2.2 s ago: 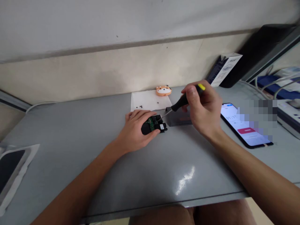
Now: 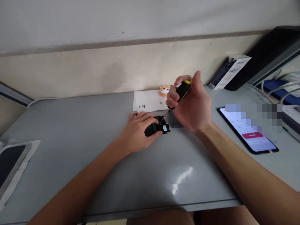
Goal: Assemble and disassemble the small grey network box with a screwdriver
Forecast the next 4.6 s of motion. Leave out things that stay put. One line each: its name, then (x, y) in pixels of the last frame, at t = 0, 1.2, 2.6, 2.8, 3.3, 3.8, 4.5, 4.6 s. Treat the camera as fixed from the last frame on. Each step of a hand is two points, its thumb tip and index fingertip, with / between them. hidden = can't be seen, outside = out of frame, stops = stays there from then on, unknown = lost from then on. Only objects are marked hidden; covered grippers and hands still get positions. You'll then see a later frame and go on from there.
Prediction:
black and yellow screwdriver: (177, 97) (179, 101) (179, 102) (177, 100) (183, 91) (182, 90) (174, 96) (174, 97)
tiny dark screw: (161, 103) (161, 103) (161, 103) (161, 103) (161, 103) (161, 102) (147, 112) (147, 113)
left hand: (159, 131)/(158, 127) (159, 130)/(158, 126) (159, 130)/(158, 125) (159, 130)/(158, 126) (156, 124)/(157, 123) (139, 106)/(144, 109) (145, 113)/(146, 114) (144, 113)/(146, 114)
right hand: (201, 62)/(179, 87) (185, 75)/(184, 92) (185, 74)/(186, 91) (189, 72)/(175, 91) (197, 70)/(189, 86) (194, 72)/(186, 85) (194, 70)/(179, 90) (192, 70)/(180, 90)

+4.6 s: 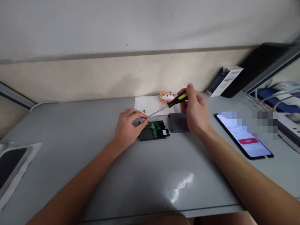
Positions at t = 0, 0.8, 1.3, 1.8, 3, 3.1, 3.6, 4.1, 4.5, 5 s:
black and yellow screwdriver: (173, 103) (172, 104) (168, 106) (166, 108) (146, 100) (147, 101) (150, 102) (153, 100) (151, 104) (155, 103)
tiny dark screw: (148, 117) (147, 118) (145, 122) (146, 123) hidden hidden hidden hidden hidden hidden
left hand: (145, 117)/(147, 118) (146, 117)/(146, 120) (138, 112)/(142, 117) (139, 112)/(142, 124) (142, 115)/(139, 127) (142, 116)/(139, 127) (143, 116)/(140, 127) (143, 116)/(140, 127) (144, 116)/(140, 128) (144, 141)/(146, 125)
right hand: (190, 79)/(179, 96) (190, 81)/(179, 98) (185, 85)/(174, 100) (178, 89)/(169, 102) (138, 86)/(142, 97) (138, 85)/(141, 96) (156, 78)/(149, 92) (162, 76)/(153, 90) (154, 82)/(154, 96) (156, 83)/(159, 95)

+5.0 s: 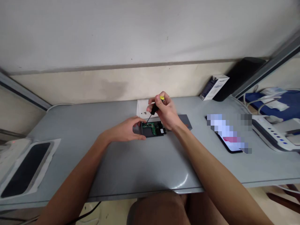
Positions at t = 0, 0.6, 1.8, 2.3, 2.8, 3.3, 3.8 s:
black and yellow screwdriver: (154, 109) (160, 108) (175, 130) (187, 100) (165, 110) (166, 110) (168, 111)
network box base with green circuit board: (153, 129) (154, 128) (154, 129) (158, 130) (162, 131) (159, 129) (159, 128)
grey vented network box cover: (183, 122) (183, 122) (167, 128) (162, 129) (161, 128) (159, 125) (159, 125)
left hand: (146, 138)/(147, 125) (145, 139)/(146, 125) (150, 139)/(153, 119) (155, 140)/(156, 123) (150, 129)/(152, 130) (153, 127)/(151, 124) (146, 122)/(147, 116)
right hand: (155, 95)/(158, 102) (164, 90)/(159, 99) (169, 137)/(162, 122) (204, 84)/(186, 95) (174, 98)/(166, 109) (176, 98)/(168, 108) (179, 99)/(174, 108)

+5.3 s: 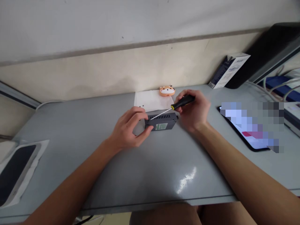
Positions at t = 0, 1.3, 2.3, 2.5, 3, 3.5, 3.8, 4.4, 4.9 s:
black and yellow screwdriver: (177, 105) (196, 101) (177, 95) (166, 99) (168, 98) (171, 98) (176, 96) (175, 99) (172, 101)
left hand: (149, 124)/(149, 122) (156, 121)/(164, 120) (157, 124)/(166, 116) (149, 123)/(155, 112) (150, 120)/(148, 117) (154, 132)/(152, 117) (152, 138)/(155, 121) (145, 111)/(145, 122) (143, 117)/(144, 112)
right hand: (186, 88)/(182, 98) (207, 83)/(206, 93) (193, 80)/(183, 92) (176, 86)/(168, 98) (180, 84)/(170, 97) (183, 83)/(174, 96) (189, 80)/(181, 93) (186, 81)/(180, 95) (181, 84)/(175, 97)

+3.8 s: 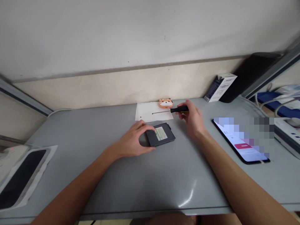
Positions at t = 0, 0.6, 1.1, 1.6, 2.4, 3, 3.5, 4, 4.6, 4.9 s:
black and yellow screwdriver: (174, 110) (172, 113) (170, 114) (162, 114) (175, 111) (178, 114) stops
grey vented network box cover: (160, 135) (157, 128) (157, 127) (157, 128) (147, 128) (151, 128) (152, 128) stops
small black screw: (141, 117) (141, 117) (141, 117) (141, 117) (152, 114) hidden hidden hidden hidden hidden
left hand: (152, 148)/(155, 132) (146, 123)/(146, 133) (144, 129)/(145, 124) (144, 129)/(146, 129) (135, 129)/(140, 126) (145, 128)/(153, 123) (148, 130)/(157, 122) (147, 130)/(157, 119) stops
right hand: (185, 98)/(179, 107) (181, 98)/(177, 110) (177, 101)/(173, 111) (169, 105)/(163, 113) (186, 97)/(181, 107) (186, 100)/(185, 108) stops

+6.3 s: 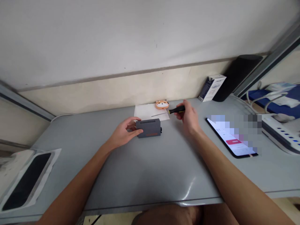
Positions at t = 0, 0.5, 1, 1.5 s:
black and yellow screwdriver: (172, 111) (178, 129) (162, 134) (157, 135)
grey vented network box cover: (149, 128) (156, 132) (154, 133) (153, 133)
left hand: (143, 130)/(142, 122) (149, 135)/(150, 127) (149, 133)/(150, 126) (143, 128)/(148, 124)
right hand: (183, 97)/(179, 107) (178, 111)/(183, 125) (164, 119)/(170, 133) (159, 119)/(160, 132)

